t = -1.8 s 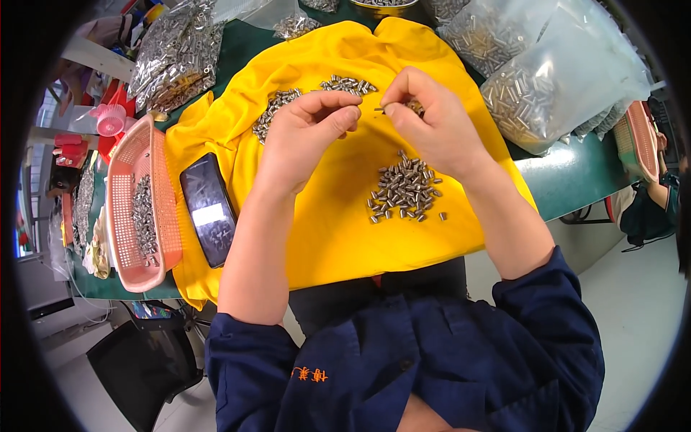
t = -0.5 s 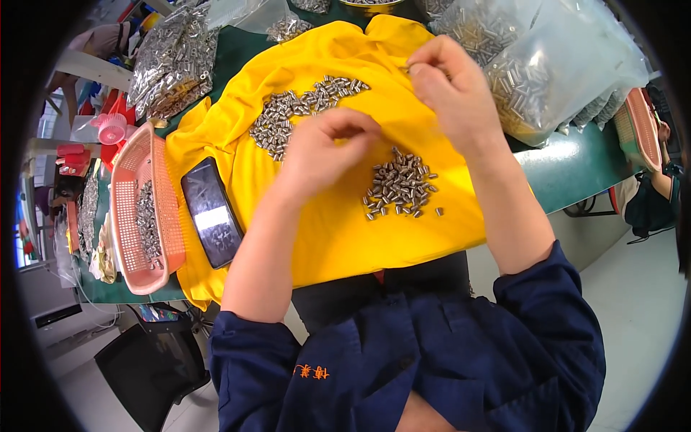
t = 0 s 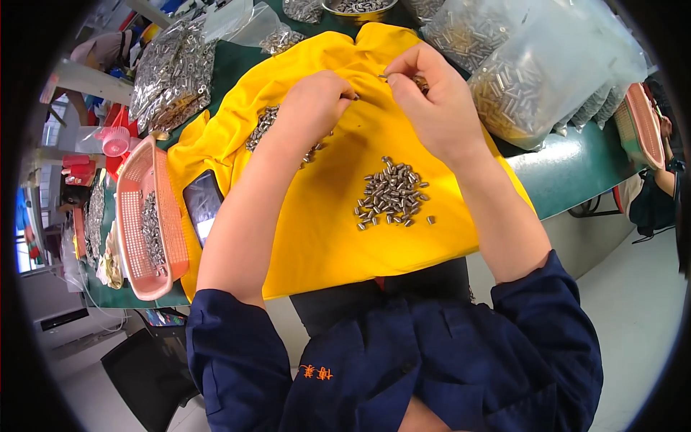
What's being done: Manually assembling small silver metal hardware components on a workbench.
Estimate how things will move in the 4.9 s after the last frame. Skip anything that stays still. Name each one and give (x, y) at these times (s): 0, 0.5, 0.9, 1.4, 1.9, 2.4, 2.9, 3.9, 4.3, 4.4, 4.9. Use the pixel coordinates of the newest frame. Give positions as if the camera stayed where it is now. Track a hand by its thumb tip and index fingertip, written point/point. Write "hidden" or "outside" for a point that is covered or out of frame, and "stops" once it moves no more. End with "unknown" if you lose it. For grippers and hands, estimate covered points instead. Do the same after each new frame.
thin metal pin tool: (384, 77) (370, 96) (359, 117) (359, 126) (377, 100) (365, 118) (361, 121) (383, 76) (378, 84) (371, 93) (359, 121)
small silver metal cap: (355, 96) (358, 99) (355, 118) (356, 127) (345, 121) (359, 122) (358, 123) hidden hidden hidden hidden
small silver metal cap: hidden hidden hidden hidden hidden hidden hidden hidden (350, 91) (355, 101) (356, 122)
left hand: (345, 100)/(346, 95) (348, 106)/(349, 100) (349, 125)/(351, 111) (353, 130)/(357, 120) (338, 125)/(341, 116) (345, 123)/(348, 113) (349, 122)/(351, 114) (343, 96)/(347, 89) (348, 97)/(350, 93) (349, 107)/(351, 100) (348, 126)/(351, 114)
right hand: (396, 78)/(395, 73) (382, 91)/(383, 88) (371, 114)/(369, 111) (369, 126)/(370, 121) (387, 101)/(387, 96) (374, 120)/(375, 117) (371, 121)/(372, 116) (396, 79)/(397, 74) (389, 85)/(388, 79) (384, 93)/(383, 87) (370, 119)/(369, 116)

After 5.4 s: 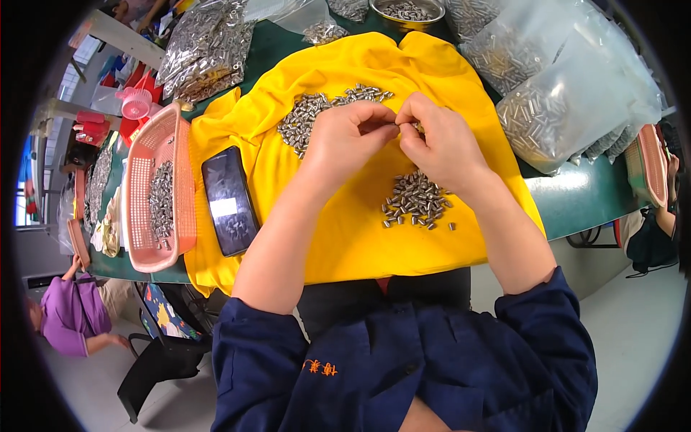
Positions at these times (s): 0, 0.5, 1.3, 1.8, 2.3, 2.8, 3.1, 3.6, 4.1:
thin metal pin tool: (397, 125) (404, 114) (403, 119) (439, 87) (430, 90) (399, 119) (402, 126) (395, 129) (401, 118)
small silver metal cap: (394, 125) (383, 111) (396, 118) hidden hidden hidden hidden hidden hidden
left hand: (392, 129)/(393, 118) (375, 113)/(378, 104) (386, 116)/(391, 108) (409, 148)/(411, 134) (384, 96)/(382, 92) (378, 125)/(382, 112) (382, 129)/(388, 117) (379, 131)/(384, 122) (375, 121)/(379, 109)
right hand: (407, 125)/(408, 121) (415, 114)/(415, 110) (411, 120)/(412, 116) (448, 91)/(449, 84) (441, 95)/(440, 88) (415, 119)/(415, 116) (413, 127)/(411, 122) (407, 129)/(407, 124) (412, 120)/(412, 115)

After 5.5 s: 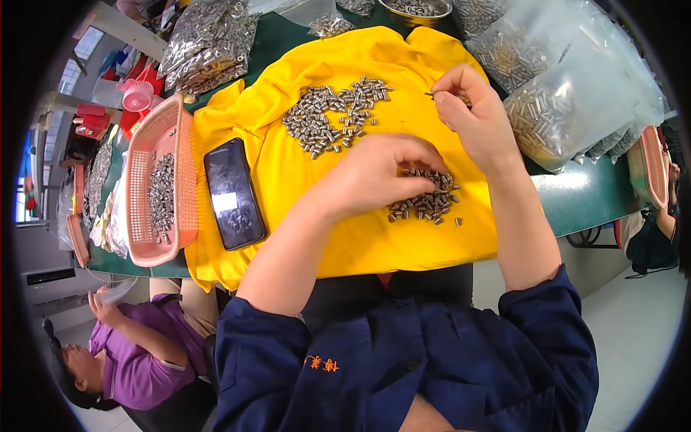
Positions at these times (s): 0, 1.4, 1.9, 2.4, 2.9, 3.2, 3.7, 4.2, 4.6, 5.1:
thin metal pin tool: (430, 94) (424, 105) (421, 107) (409, 117) (409, 119) (416, 113) (407, 121) (402, 124) (416, 101) (408, 113)
small silver metal cap: hidden hidden (412, 111) (403, 120) (404, 120) (390, 115) (400, 122) (399, 124) (366, 99) (399, 117)
left hand: (419, 174)/(427, 162) (393, 102)/(397, 97) (402, 113)/(408, 106) (391, 118)/(398, 110) (395, 125)/(399, 116) (383, 119)/(387, 109) (393, 126)/(397, 114) (392, 129)/(394, 119) (365, 111)/(369, 99) (384, 116)/(390, 104)
right hand: (439, 96)/(437, 93) (434, 105)/(433, 105) (428, 108)/(427, 105) (417, 117)/(416, 112) (417, 121)/(420, 116) (426, 112)/(426, 107) (418, 125)/(421, 115) (410, 126)/(415, 119) (429, 105)/(434, 99) (419, 117)/(419, 109)

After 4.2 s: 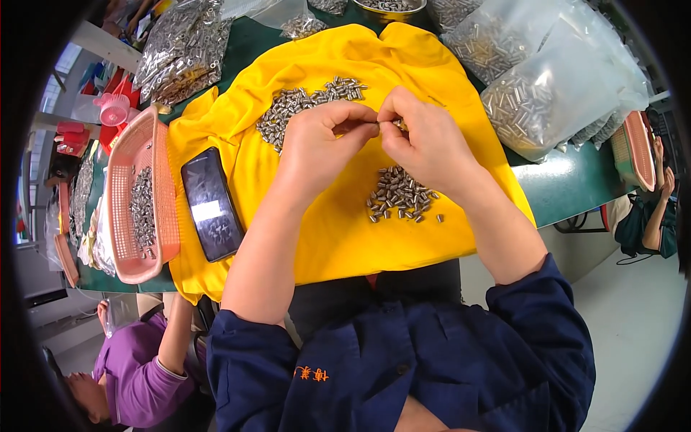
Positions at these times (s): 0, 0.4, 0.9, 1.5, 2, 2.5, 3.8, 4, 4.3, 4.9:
thin metal pin tool: (379, 123) (392, 100) (384, 113) (381, 118) (394, 106) (385, 119) (414, 80) (407, 85) (404, 87) (385, 110)
small silver metal cap: (376, 123) (341, 100) (375, 117) (375, 118) (365, 108) (379, 120) hidden hidden hidden hidden
left hand: (369, 129)/(370, 119) (341, 112)/(345, 100) (360, 116)/(366, 104) (366, 119)/(369, 111) (355, 111)/(357, 100) (368, 124)/(370, 111) (366, 120)/(371, 108) (357, 98)/(361, 91) (352, 95)/(356, 89) (355, 111)/(364, 101)
right hand: (387, 126)/(392, 118) (405, 102)/(411, 97) (396, 115)/(395, 108) (389, 121)/(394, 114) (401, 114)/(404, 107) (395, 122)/(398, 114) (424, 87)/(428, 80) (418, 91)/(422, 83) (416, 91)/(420, 83) (397, 111)/(395, 107)

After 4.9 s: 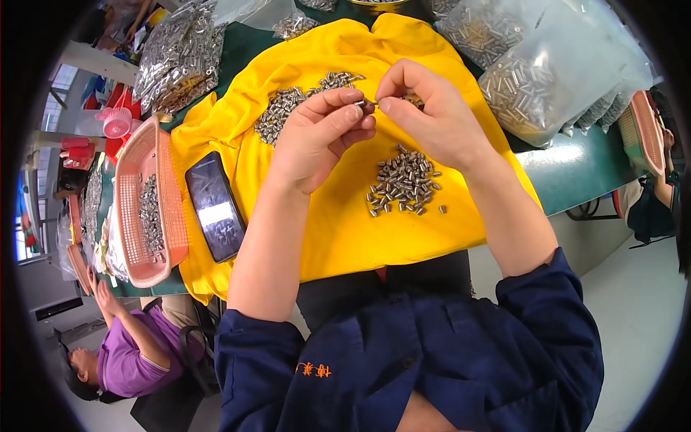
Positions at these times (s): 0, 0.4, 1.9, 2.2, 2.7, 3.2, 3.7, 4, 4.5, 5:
thin metal pin tool: (377, 103) (377, 108) (372, 115) (371, 111) (380, 102) (416, 75) (435, 62) (406, 67) (381, 90) (379, 100)
left hand: (348, 106)/(356, 95) (355, 114)/(364, 103) (362, 119)/(366, 107) (357, 113)/(363, 101) (368, 109)/(370, 99) (247, 10)/(247, 8) outside (346, 97)/(349, 83) (336, 98)/(337, 93) (348, 103)/(358, 95)
right hand: (389, 103)/(387, 99) (389, 109)/(386, 105) (382, 117)/(383, 110) (381, 112)/(384, 105) (390, 106)/(394, 101) (436, 79)/(440, 78) (443, 72)/(446, 67) (417, 74)/(420, 69) (389, 93)/(392, 90) (391, 102)/(390, 99)

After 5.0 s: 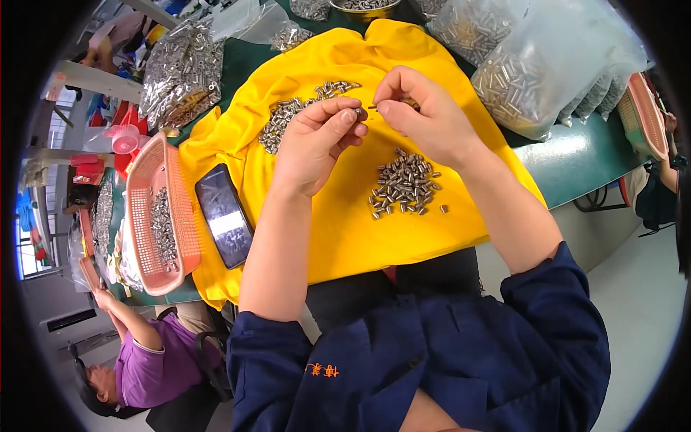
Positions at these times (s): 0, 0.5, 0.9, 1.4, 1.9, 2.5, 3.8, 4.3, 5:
thin metal pin tool: (373, 107) (374, 116) (373, 119) (379, 111) (372, 124) (371, 120) (386, 112) (373, 114) (370, 126)
small silver metal cap: (361, 113) (368, 120) (370, 122) (357, 114) (369, 126) hidden hidden hidden hidden
left hand: (344, 112)/(353, 103) (351, 119)/(359, 109) (356, 125)/(362, 113) (353, 122)/(353, 111) (359, 129)/(362, 118) (347, 126)/(345, 116) (351, 125)/(356, 120) (355, 123)/(360, 111) (363, 131)/(366, 124)
right hand: (384, 109)/(383, 105) (383, 117)/(381, 113) (384, 118)/(381, 112) (388, 114)/(388, 109) (383, 125)/(382, 121) (388, 112)/(391, 107) (391, 115)/(393, 108) (385, 115)/(385, 110) (381, 128)/(383, 121)

